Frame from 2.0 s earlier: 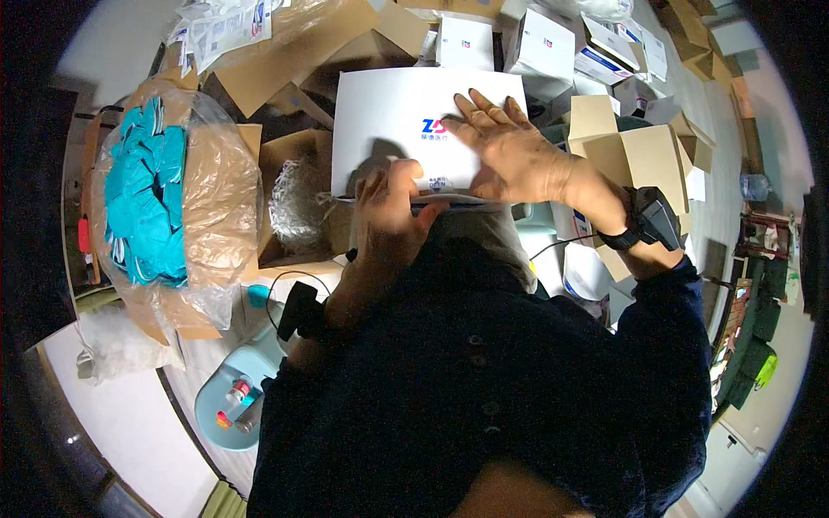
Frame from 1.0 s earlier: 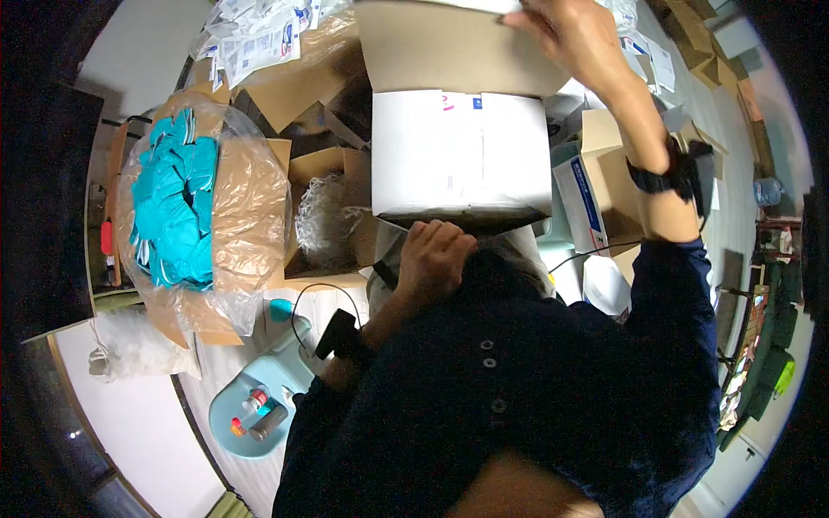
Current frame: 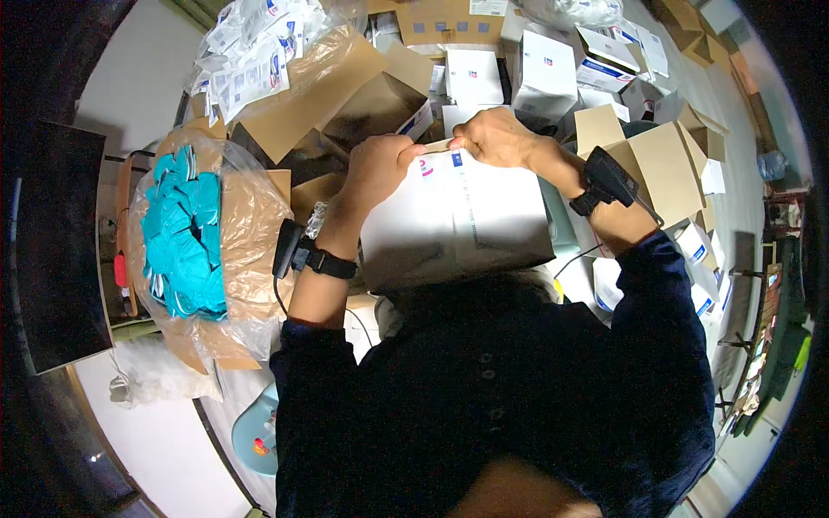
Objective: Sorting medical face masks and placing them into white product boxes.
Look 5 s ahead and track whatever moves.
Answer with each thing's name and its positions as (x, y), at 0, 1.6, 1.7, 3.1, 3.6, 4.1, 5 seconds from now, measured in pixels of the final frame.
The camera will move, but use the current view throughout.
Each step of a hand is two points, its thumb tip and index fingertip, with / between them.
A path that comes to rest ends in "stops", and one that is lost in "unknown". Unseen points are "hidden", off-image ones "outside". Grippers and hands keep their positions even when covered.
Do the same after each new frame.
white cardboard mask box: (453, 211) (431, 187) (429, 187) (507, 111) (486, 116) (480, 110) (480, 110)
bunch of white mask packets: hidden hidden hidden hidden hidden (508, 109) (481, 110)
left hand: (420, 146)/(408, 155) (359, 213)/(353, 223) (356, 215)/(351, 224) (451, 112)/(449, 117) (450, 135)/(435, 124) (416, 170)/(408, 150) (488, 132)/(458, 113)
right hand: (452, 144)/(467, 143) (503, 178)/(527, 201) (501, 177)/(524, 200) (546, 125)/(548, 129) (516, 141)/(524, 128) (484, 134)/(512, 122) (490, 145)/(495, 142)

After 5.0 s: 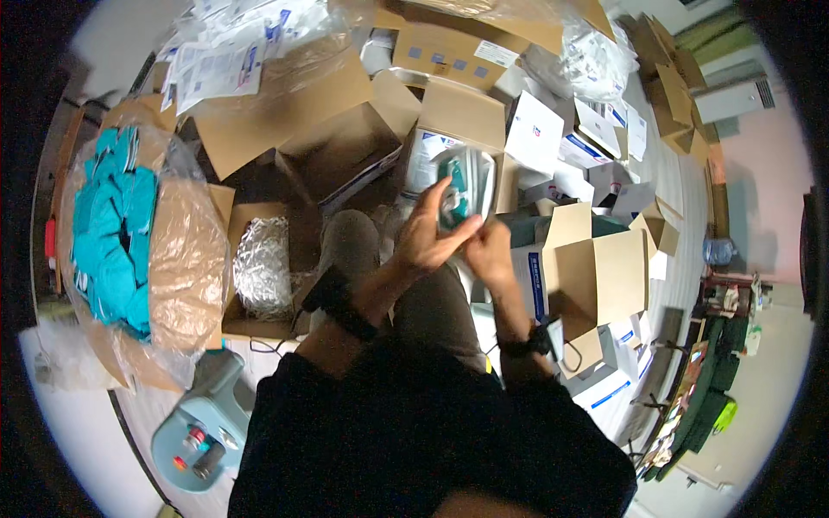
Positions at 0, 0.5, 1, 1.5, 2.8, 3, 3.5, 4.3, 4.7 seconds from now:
bunch of white mask packets: (465, 188) (373, 315) (379, 324) (380, 340) (373, 337) (373, 338) (356, 305) (373, 308) (376, 332)
left hand: (467, 222)/(439, 184) (379, 295)/(386, 274) (384, 305)/(390, 276) (406, 302)/(391, 297) (390, 286)/(387, 282) (391, 290)/(386, 288) (430, 414)/(417, 409) (378, 225)/(386, 218) (399, 266)/(388, 263)
right hand: (462, 227)/(466, 223) (430, 281)/(432, 277) (410, 291)/(411, 278) (411, 291)/(414, 295) (405, 284)/(406, 285) (401, 287)/(403, 290) (389, 287)/(399, 285) (392, 275)/(400, 280) (415, 262)/(411, 266)

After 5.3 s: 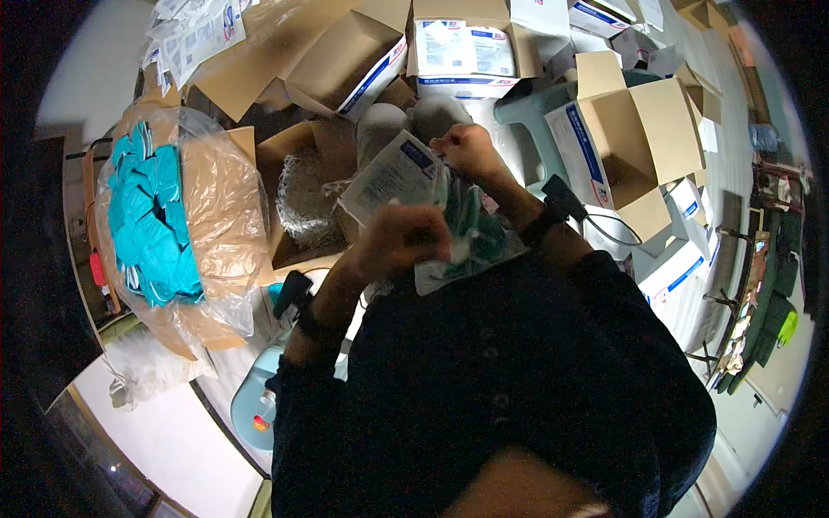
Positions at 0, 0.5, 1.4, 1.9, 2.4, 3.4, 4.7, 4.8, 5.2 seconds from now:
bunch of white mask packets: (427, 211) (434, 213) (442, 231) (447, 228) (456, 233) (431, 204) (432, 173) (430, 172) (420, 180)
teal face mask: hidden hidden hidden (421, 207) (429, 188) (349, 76) hidden hidden hidden
teal face mask: hidden hidden hidden hidden hidden (475, 246) (465, 216) (464, 214) (442, 155)
left hand: (448, 255)/(441, 249) (401, 150)/(385, 142) (438, 169)/(428, 170) (400, 285)/(400, 272) (440, 216)/(419, 170) (317, 72)/(320, 82) (477, 226)/(486, 198) (469, 226)/(476, 202) (477, 236)/(455, 224)
right hand: (437, 141)/(447, 144) (433, 147)/(450, 149) (423, 144)/(431, 151) (426, 149)/(440, 147) (427, 145)/(438, 139) (454, 148)/(458, 149) (458, 134)/(471, 137) (456, 135)/(470, 138) (448, 139)/(463, 143)

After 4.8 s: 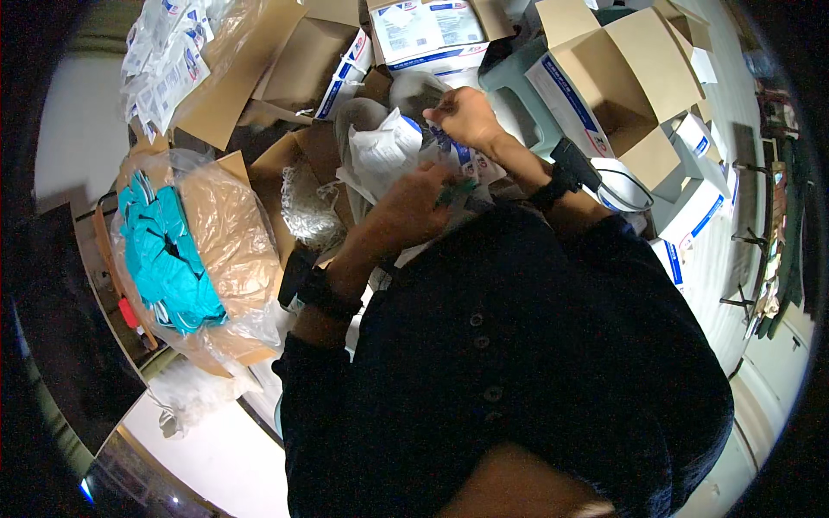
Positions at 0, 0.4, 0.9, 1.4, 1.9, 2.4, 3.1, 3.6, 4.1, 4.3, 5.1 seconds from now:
bunch of white mask packets: (405, 158) (399, 167) (420, 172) (422, 185) (465, 196) (445, 191) (366, 122) (153, 52) (183, 52) (179, 65) hidden
teal face mask: (455, 192) (418, 137) (370, 74) (332, 62) stops
left hand: (453, 204)/(456, 177) (467, 211)/(443, 204) (316, 72)/(335, 88) (350, 116)/(381, 92) (433, 233)/(435, 166) (424, 210)/(429, 176) (356, 145)/(348, 118) (162, 71)/(131, 61) (212, 31)/(218, 44) (208, 42)/(202, 57) (200, 23)/(169, 29)
right hand: (426, 114)/(443, 114) (419, 120)/(436, 121) (434, 120)/(442, 114) (428, 110)/(435, 115) (485, 161)/(476, 161) (474, 179)/(469, 169) (393, 86)/(381, 96) (430, 105)/(429, 102) (424, 88)/(426, 86) (440, 52)/(443, 53) (450, 30)/(463, 29)

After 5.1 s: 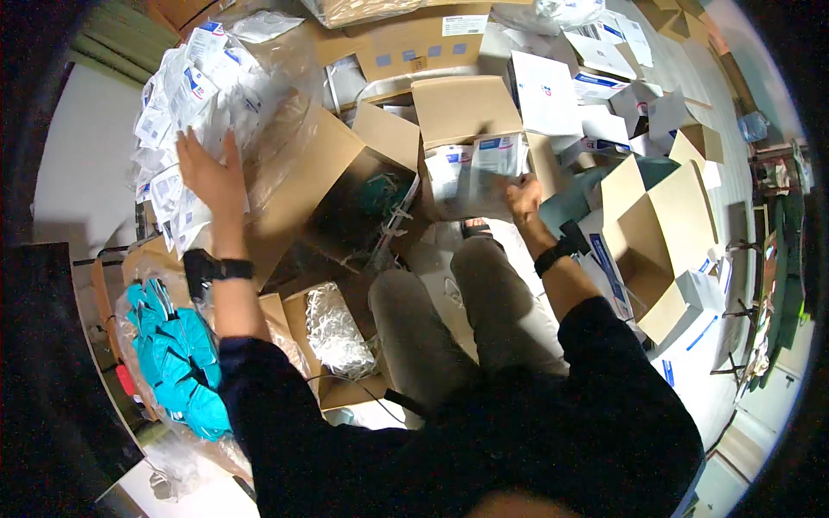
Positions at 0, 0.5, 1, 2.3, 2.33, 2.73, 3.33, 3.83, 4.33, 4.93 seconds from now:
bunch of white mask packets: (495, 168) (493, 253) (486, 344) (486, 370) (487, 372) (498, 376) (476, 351) (492, 363) (492, 380) (491, 372)
left hand: (235, 135)/(195, 130) (476, 251)/(463, 217) (479, 332)/(482, 316) (482, 380)/(475, 376) (480, 375)/(472, 371) (481, 357)/(472, 355) (465, 341)/(465, 340) (480, 384)/(480, 378) (476, 360)/(464, 358) (493, 340)/(487, 334)
right hand: (501, 179)/(512, 177) (497, 278)/(488, 266) (524, 313)/(545, 278) (508, 296)/(509, 293) (509, 303)/(509, 299) (487, 348)/(491, 336) (468, 329)/(472, 328) (513, 293)/(513, 299) (490, 336)/(493, 323) (489, 324)/(496, 321)

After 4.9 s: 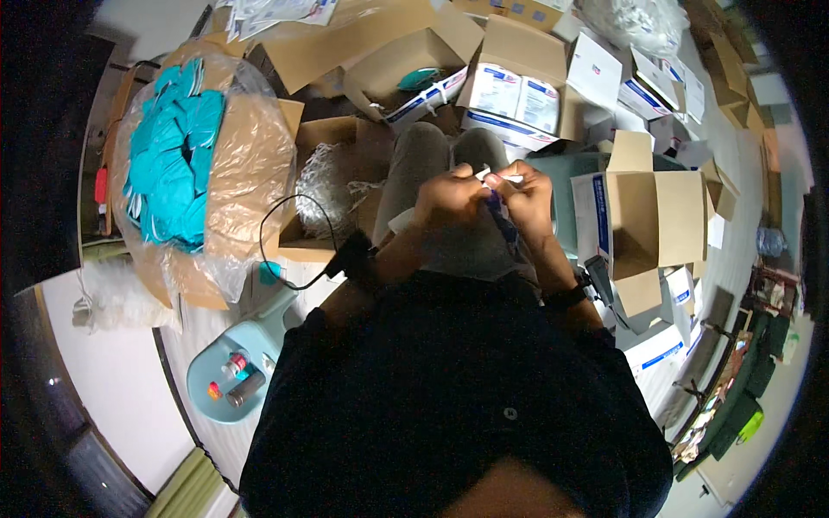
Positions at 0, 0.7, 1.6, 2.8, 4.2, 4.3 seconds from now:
bunch of white mask packets: (469, 233) (485, 221) (501, 243) (432, 102) (423, 67) (425, 62)
left hand: (484, 196)/(480, 191) (478, 190)/(475, 189) (491, 277)/(495, 259) (404, 92)/(403, 82) (366, 77)/(381, 74) (367, 79)/(379, 78)
right hand: (487, 178)/(493, 180) (496, 164)/(491, 168) (507, 162)/(510, 177) (458, 94)/(471, 75) (464, 50)/(460, 48) (464, 49)/(460, 47)

